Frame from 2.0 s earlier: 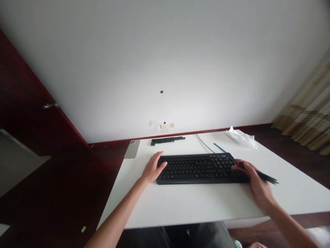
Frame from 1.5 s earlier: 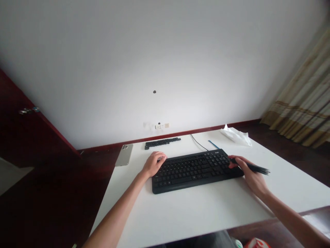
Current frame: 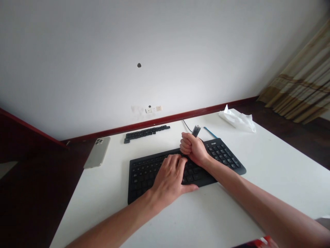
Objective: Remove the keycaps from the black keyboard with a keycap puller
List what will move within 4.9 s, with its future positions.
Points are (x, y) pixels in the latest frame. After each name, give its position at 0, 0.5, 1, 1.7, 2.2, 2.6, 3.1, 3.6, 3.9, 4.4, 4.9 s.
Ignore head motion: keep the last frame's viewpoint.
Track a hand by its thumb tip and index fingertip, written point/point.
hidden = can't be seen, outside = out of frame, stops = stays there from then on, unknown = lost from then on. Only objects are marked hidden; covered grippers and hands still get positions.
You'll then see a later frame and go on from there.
black keycap puller tool: (192, 140) (191, 141) (194, 140) (194, 140) (191, 139) (193, 138) (188, 139) (186, 149) (190, 144) (186, 157) (189, 154)
left hand: (197, 188)/(188, 165) (203, 195)/(202, 174) (197, 188)/(200, 171) (197, 188)/(200, 173) (197, 186)/(202, 177) (197, 187)/(202, 178) (198, 187)/(197, 183) (206, 200)/(211, 184) (205, 200)/(211, 184) (204, 199)/(210, 184) (204, 202)/(200, 174)
right hand: (181, 133)/(191, 143) (179, 135)/(190, 145) (183, 133)/(193, 143) (183, 133)/(191, 142) (179, 134)/(189, 142) (182, 132)/(191, 140) (177, 135)/(187, 144) (173, 155)/(185, 158) (179, 142)/(189, 148) (170, 159)/(187, 162) (172, 153)/(184, 165)

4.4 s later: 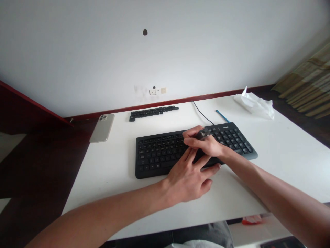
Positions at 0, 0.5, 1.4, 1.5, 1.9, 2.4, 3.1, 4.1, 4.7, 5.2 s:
black keycap puller tool: (200, 137) (204, 134) (200, 137) (200, 140) (201, 144) (204, 145) (205, 142) (235, 125) (216, 118) (215, 118)
left hand: (213, 179)/(220, 166) (211, 181)/(210, 156) unknown
right hand: (183, 138)/(200, 143) (185, 132)/(196, 145) (184, 141)/(194, 147) (184, 139)/(195, 146) (186, 139)/(198, 148) (186, 138)/(199, 148) (187, 135)/(201, 148) (215, 112)/(229, 128) (204, 112)/(215, 124) (204, 111)/(216, 123)

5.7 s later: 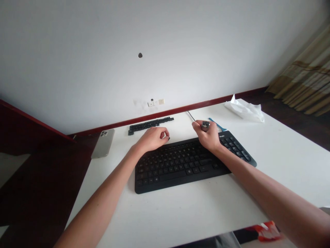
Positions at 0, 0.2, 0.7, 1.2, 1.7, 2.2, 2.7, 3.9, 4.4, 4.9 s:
black keycap puller tool: (204, 126) (202, 127) (202, 126) (202, 126) (198, 127) (198, 128) (203, 124) (211, 125) (205, 129) (205, 131)
small black keycap: (168, 138) (162, 139) (160, 136) (159, 135) (164, 128) (161, 125) hidden (161, 124) stops
left hand: (168, 138)/(168, 140) (162, 137)/(162, 140) (158, 132)/(157, 133) (159, 136)/(159, 136) (163, 130)/(163, 131) (160, 126)/(161, 125) (175, 127)/(172, 124) (208, 181)/(198, 152) (207, 179)/(194, 151) (204, 176)/(192, 156)
right hand: (193, 122)/(205, 132) (192, 123)/(205, 132) (192, 123)/(204, 132) (193, 122)/(204, 132) (191, 124)/(201, 133) (190, 125)/(201, 134) (192, 122)/(204, 132) (199, 119)/(210, 128) (192, 126)/(205, 135) (191, 128)/(205, 137)

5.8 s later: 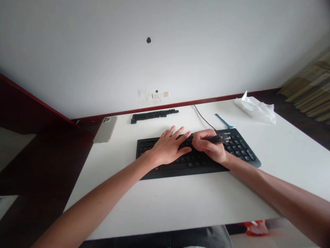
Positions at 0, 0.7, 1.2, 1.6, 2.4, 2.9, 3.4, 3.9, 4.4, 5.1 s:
black keycap puller tool: (213, 140) (208, 153) (214, 153) (218, 141) (225, 120) (223, 121) (220, 122) (218, 121) (216, 122) (215, 121)
small black keycap: hidden hidden hidden hidden hidden (192, 147) (169, 128) (168, 129) (167, 129) (170, 127)
left hand: (192, 150)/(190, 133) (199, 149)/(213, 140) (200, 150)/(216, 141) (204, 149)/(215, 142) (196, 150)/(200, 140) (190, 149)/(193, 151) (169, 127)/(171, 127) (168, 125)/(168, 126) (167, 131)/(167, 129) (168, 128)/(170, 125)
right hand: (195, 141)/(205, 149) (192, 148)/(204, 156) (191, 147)/(205, 156) unknown

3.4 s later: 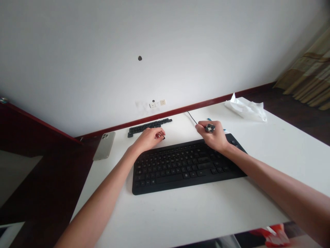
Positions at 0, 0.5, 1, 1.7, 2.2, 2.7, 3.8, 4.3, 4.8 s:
black keycap puller tool: (208, 128) (206, 128) (204, 129) (203, 128) (203, 127) (201, 128) (214, 122) (204, 131) (200, 134)
small black keycap: (163, 138) (163, 139) (162, 139) (164, 137) (164, 129) (163, 125) stops
left hand: (163, 137)/(166, 137) (163, 135)/(163, 136) (162, 141)/(162, 139) (163, 138)/(165, 135) (164, 131)/(165, 132) (164, 126)/(164, 127) (207, 172)/(200, 151) (209, 188)/(198, 155) (208, 184)/(200, 159)
right hand: (197, 126)/(211, 132) (196, 126)/(209, 132) (195, 127)/(208, 133) (195, 127)/(208, 132) (195, 128)/(207, 132) (195, 129)/(207, 133) (201, 117)/(214, 125) (191, 125)/(204, 133) (188, 131)/(200, 138)

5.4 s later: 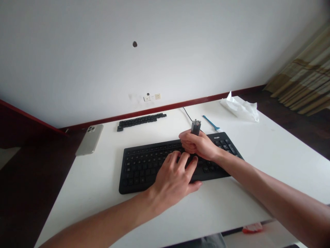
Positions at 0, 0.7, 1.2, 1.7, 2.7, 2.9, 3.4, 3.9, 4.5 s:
black keycap puller tool: (194, 135) (199, 138) (200, 141) (201, 132) (203, 153) (202, 163) (206, 168) (200, 169) (199, 168)
left hand: (200, 183)/(196, 158) (198, 177)/(196, 148) (198, 175)/(194, 147) (198, 175)/(195, 152) (199, 174)/(192, 153) (198, 174)/(191, 153) (195, 175)/(191, 156) (177, 151)/(194, 141) (203, 141)/(210, 144)
right hand: (178, 136)/(194, 142) (182, 135)/(195, 148) (182, 139)/(195, 151) (190, 125)/(198, 139) (186, 151)/(188, 155) (188, 155)/(188, 155) (190, 154)/(191, 157) (185, 154)/(189, 157) (191, 156)/(192, 161)

